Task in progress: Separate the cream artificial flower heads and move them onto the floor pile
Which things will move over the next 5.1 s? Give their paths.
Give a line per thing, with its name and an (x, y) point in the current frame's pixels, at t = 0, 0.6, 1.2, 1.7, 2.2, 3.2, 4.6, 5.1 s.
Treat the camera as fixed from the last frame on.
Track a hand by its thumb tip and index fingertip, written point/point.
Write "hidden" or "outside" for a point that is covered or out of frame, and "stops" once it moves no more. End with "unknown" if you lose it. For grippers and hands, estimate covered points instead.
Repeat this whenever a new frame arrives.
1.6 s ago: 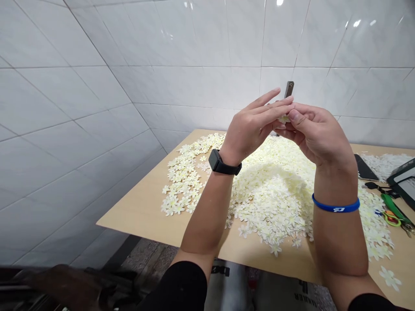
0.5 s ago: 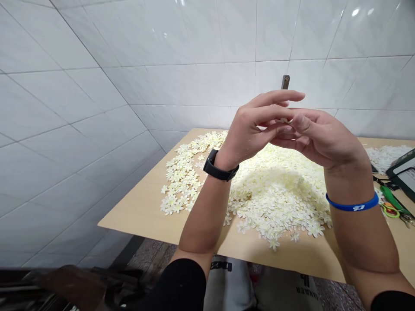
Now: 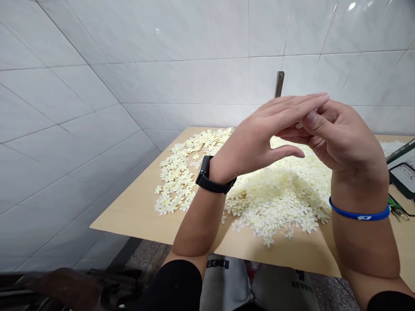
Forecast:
stack of cream artificial flower heads: hidden hidden hidden (283, 133) (282, 128) (279, 119) (280, 116) (287, 115)
left hand: (305, 136)/(335, 106) (294, 126)/(306, 123) (282, 126)/(301, 119) (284, 127)/(309, 116) (276, 125)/(296, 114) (275, 121)/(292, 108) (284, 116)/(277, 124) (291, 112)/(283, 135)
right hand: (301, 115)/(289, 116) (298, 118)/(282, 130) (288, 115)/(279, 133) (286, 122)/(278, 128) (278, 121)/(272, 127) (280, 117)/(275, 125) (276, 119)/(284, 118) (286, 110)/(295, 135)

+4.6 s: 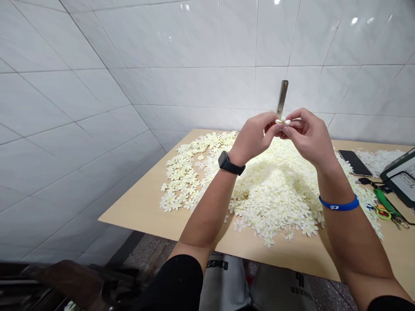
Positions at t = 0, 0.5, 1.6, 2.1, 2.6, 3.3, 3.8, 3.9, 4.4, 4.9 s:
stack of cream artificial flower heads: (283, 122) (289, 122) (281, 126) (287, 123) (274, 145) (271, 149) stops
left hand: (286, 123)/(279, 129) (292, 119)/(285, 139) (289, 117)/(275, 142) (280, 122)/(283, 123) (272, 144)/(277, 143) (269, 148)/(269, 146) (268, 148)/(269, 145) (266, 147)/(269, 144) (270, 147)/(272, 147) (268, 146)/(268, 149)
right hand: (279, 125)/(286, 124) (287, 118)/(296, 140) (287, 119)/(294, 140) (289, 120)/(286, 130) (273, 143)/(275, 151) (271, 150)/(272, 149) stops

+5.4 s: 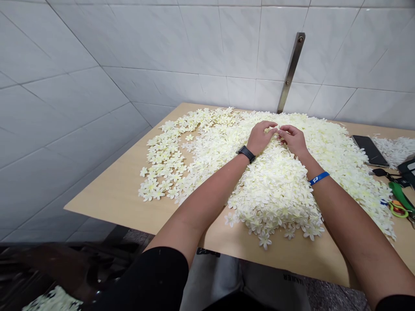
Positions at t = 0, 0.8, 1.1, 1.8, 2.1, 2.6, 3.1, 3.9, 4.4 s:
left hand: (274, 129)/(276, 128) (272, 128)/(273, 130) (274, 130)/(276, 129) (270, 128)/(273, 125) (271, 126)/(272, 128) (273, 128)/(266, 131) (274, 128)/(274, 128) (273, 127)/(275, 129) (271, 128)/(276, 125)

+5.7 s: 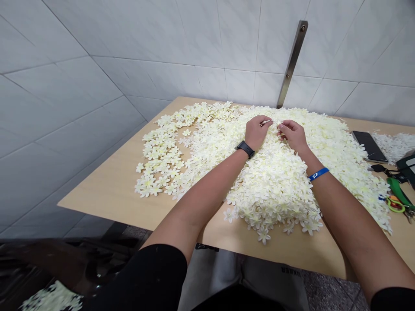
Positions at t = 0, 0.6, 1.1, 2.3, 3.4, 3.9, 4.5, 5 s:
left hand: (270, 122)/(270, 122) (268, 119)/(271, 113) (271, 117)/(275, 116) (272, 122)/(275, 126) (271, 121)/(272, 121) (272, 121)/(274, 125) stops

